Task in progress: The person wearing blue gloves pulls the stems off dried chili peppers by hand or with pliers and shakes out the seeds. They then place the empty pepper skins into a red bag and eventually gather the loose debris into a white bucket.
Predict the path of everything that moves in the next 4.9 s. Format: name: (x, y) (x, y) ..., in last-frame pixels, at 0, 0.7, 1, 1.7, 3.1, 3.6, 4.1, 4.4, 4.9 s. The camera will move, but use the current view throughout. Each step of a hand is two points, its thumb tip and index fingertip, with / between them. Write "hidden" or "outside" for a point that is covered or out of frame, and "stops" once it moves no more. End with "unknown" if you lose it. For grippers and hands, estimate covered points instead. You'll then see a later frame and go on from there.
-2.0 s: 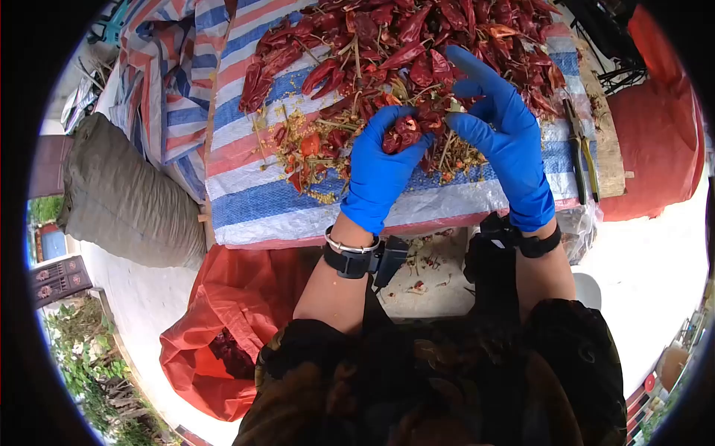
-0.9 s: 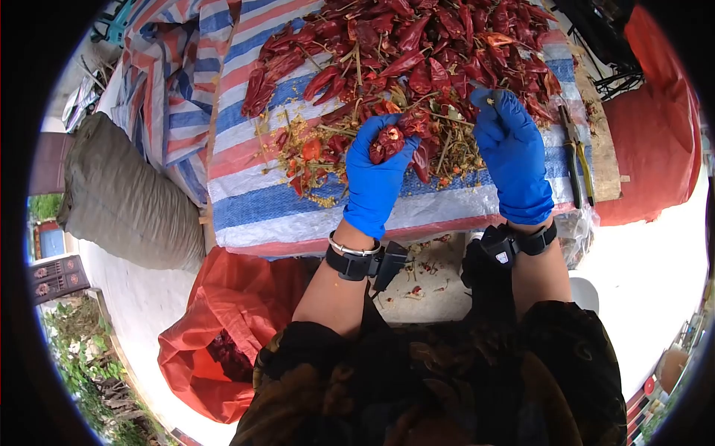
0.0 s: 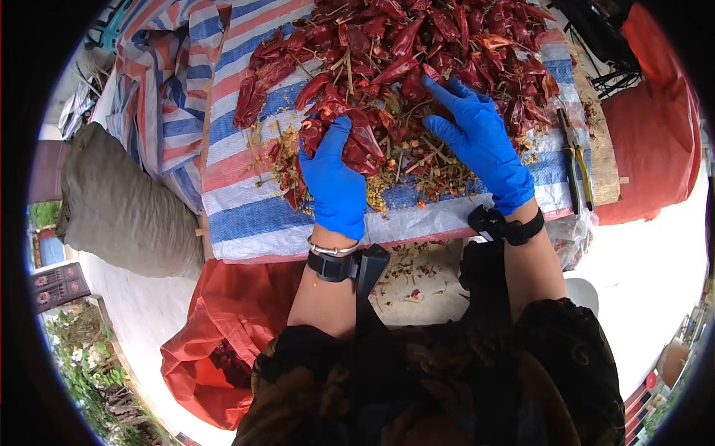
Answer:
bunch of dried red chili peppers: (344, 134) (353, 131) (353, 133) (404, 169) (359, 155) (353, 170) (369, 161) (390, 165) (386, 164)
dried red chili pepper: hidden (436, 116) (444, 118) (417, 149) hidden hidden hidden hidden hidden
dried red chili pepper: hidden hidden hidden hidden hidden (463, 106) (449, 101) (426, 154) (408, 140)
left hand: (338, 129)/(331, 112) (361, 139)/(347, 115) (361, 130)/(348, 111) (408, 168)/(411, 138) (341, 141)/(358, 110) (336, 170)/(370, 129) (360, 166)/(377, 117) (393, 164)/(399, 131) (374, 158)/(386, 122)
right hand: (435, 121)/(433, 87) (444, 130)/(438, 119) (466, 103)/(465, 97) (445, 137)/(444, 126) (479, 115)/(479, 88) (474, 124)/(467, 116) (478, 114)/(465, 107) (440, 134)/(432, 133) (432, 140)/(426, 134)

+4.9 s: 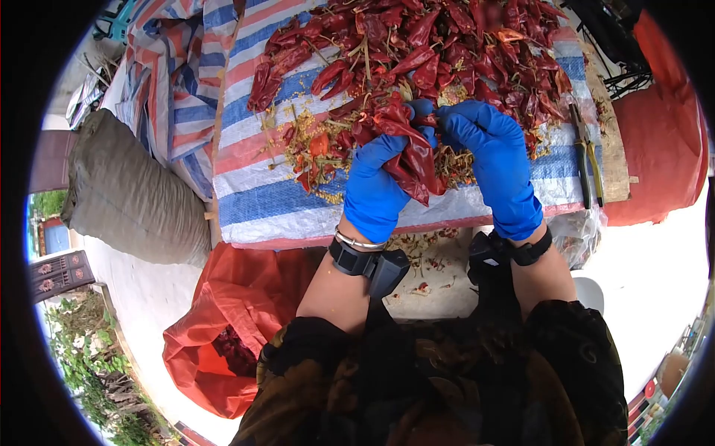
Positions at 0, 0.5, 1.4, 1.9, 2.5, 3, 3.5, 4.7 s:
bunch of dried red chili peppers: (404, 145) (376, 144) (343, 152) (341, 188) (326, 210) (340, 216) (337, 217) (345, 218)
yellow and black handled pliers: (585, 149) (585, 149) (586, 149) (593, 167) (517, 244) (504, 264) (453, 276) (451, 278)
left hand: (393, 137)/(404, 105) (358, 129)/(381, 104) (307, 140)/(324, 111) (306, 180)/(322, 146) (294, 193)/(313, 171) (306, 200)/(329, 181) (304, 203)/(323, 183) (321, 232)/(351, 182)
right hand: (450, 123)/(445, 118) (463, 118)/(447, 111) (594, 147)/(596, 135) (601, 169)/(607, 170) (493, 229)/(479, 198) (489, 244)/(495, 195) (453, 321)/(433, 301) (447, 303)/(443, 305)

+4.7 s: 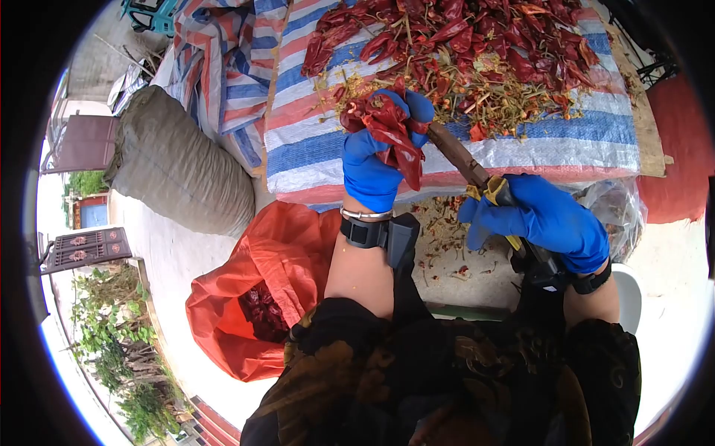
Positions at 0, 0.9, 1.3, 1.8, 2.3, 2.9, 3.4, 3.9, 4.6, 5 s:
bunch of dried red chili peppers: (387, 129) (414, 133) (403, 125) (400, 125) (362, 128) (394, 131) (395, 131) (416, 131) (370, 123) (395, 127)
yellow and black handled pliers: (487, 185) (491, 183) (491, 174) (498, 177) (516, 173) (492, 184) (493, 183) (495, 183) (512, 167) (492, 181)
left hand: (363, 138)/(392, 102) (411, 146)/(420, 102) (402, 131)/(408, 96) (386, 121)/(396, 93) (336, 118)/(352, 99) (373, 138)/(391, 100) (377, 136)/(403, 106) (415, 142)/(418, 100) (347, 118)/(362, 99) (382, 130)/(394, 99)
right hand: (484, 216)/(481, 230) (490, 215)/(497, 206) (483, 198)/(506, 191) (488, 198)/(504, 211) (505, 203)/(509, 204) (488, 213)/(487, 199) (486, 208)/(491, 205) (483, 206)/(505, 193) (499, 191)/(503, 201) (484, 201)/(487, 208)

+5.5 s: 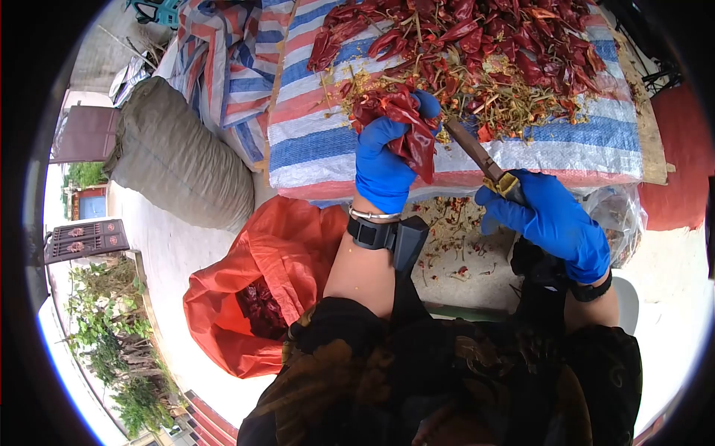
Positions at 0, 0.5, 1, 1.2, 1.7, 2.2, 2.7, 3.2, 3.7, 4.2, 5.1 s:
bunch of dried red chili peppers: (402, 125) (418, 128) (428, 131) (415, 122) (413, 124) (386, 119) (403, 123) (429, 130) (368, 112) (408, 122) (426, 102)
yellow and black handled pliers: (500, 181) (500, 181) (501, 178) (500, 174) (500, 176) (495, 180) (493, 185) (494, 187) (509, 182) (495, 181) (626, 115)
left hand: (394, 130)/(409, 95) (414, 132)/(423, 100) (434, 139)/(433, 101) (408, 114)/(417, 91) (394, 107)/(416, 94) (365, 105)/(382, 92) (389, 122)/(402, 93) (424, 137)/(425, 96) (354, 99)/(367, 84) (390, 120)/(405, 93) (416, 89)/(427, 76)
right hand: (494, 202)/(497, 208) (494, 206)/(504, 200) (490, 200)/(512, 192) (489, 193)/(508, 195) (489, 195)/(498, 213) (487, 200)/(485, 214) (485, 207)/(479, 215) (485, 207)/(493, 218) (498, 198)/(505, 217) (490, 204)/(477, 216) (619, 121)/(627, 124)

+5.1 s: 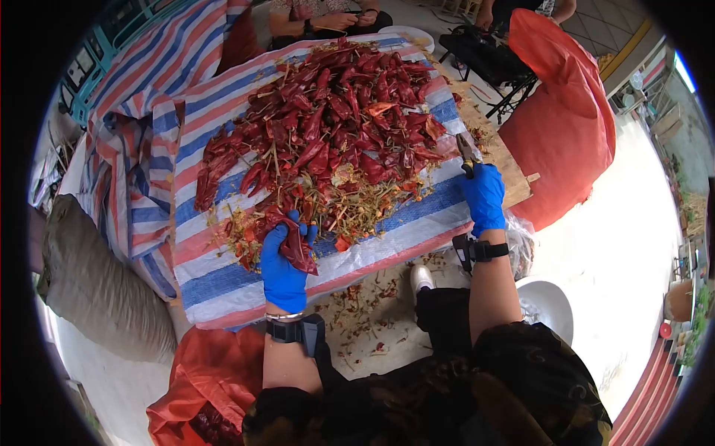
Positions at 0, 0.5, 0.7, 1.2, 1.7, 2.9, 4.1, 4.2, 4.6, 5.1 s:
bunch of dried red chili peppers: (288, 236) (276, 230) (273, 226) (286, 218) (295, 232) (312, 237) (317, 245) (320, 244) (309, 235) (312, 220)
dried red chili pepper: (373, 168) (373, 168) (371, 168) (349, 164) (312, 191) hidden hidden hidden (294, 215) (307, 204)
left hand: (278, 229)/(285, 212) (270, 221)/(274, 198) (264, 217)/(270, 192) (279, 205)/(286, 195) (290, 218)/(297, 209) (303, 206)/(313, 200) (309, 207)/(323, 212) (304, 209)/(315, 210) (303, 215)/(310, 207) (326, 215)/(321, 204)
right hand: (463, 175)/(472, 172) (402, 166)/(404, 155) (378, 180)/(380, 166) (374, 163)/(368, 153) (341, 200)/(330, 193) (322, 220)/(314, 208) (327, 215)/(333, 229) (328, 216)/(331, 228) (331, 227)/(319, 221) (335, 201)/(335, 218)

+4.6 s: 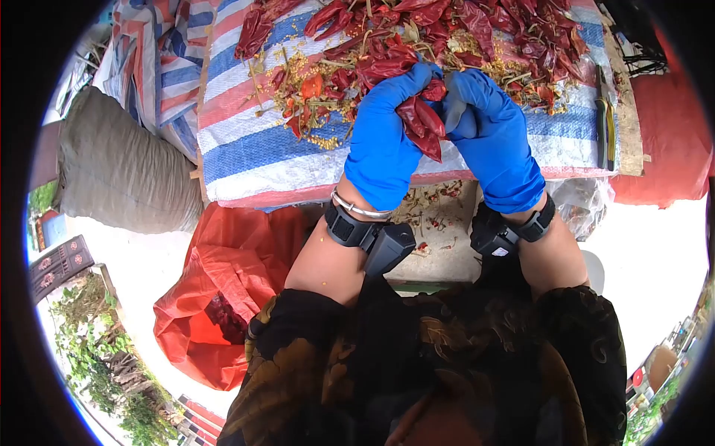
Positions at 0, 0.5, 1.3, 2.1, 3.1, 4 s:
bunch of dried red chili peppers: (411, 106) (422, 86) (390, 71) (385, 67) (415, 67) (446, 79)
dried red chili pepper: (391, 71) (418, 60) (365, 44) (357, 32) hidden hidden
dried red chili pepper: (478, 27) (478, 27) (478, 27) (476, 15) (432, 46) (462, 76)
left hand: (412, 73)/(424, 65) (449, 85)/(441, 67) (403, 43)/(414, 31) (383, 42)/(392, 35) (441, 79)/(413, 40) (485, 102)/(450, 52)
right hand: (451, 105)/(442, 91) (477, 69)/(466, 95) (495, 73)/(509, 97) (485, 58)/(486, 37) (470, 61)/(465, 40) (480, 51)/(486, 53)

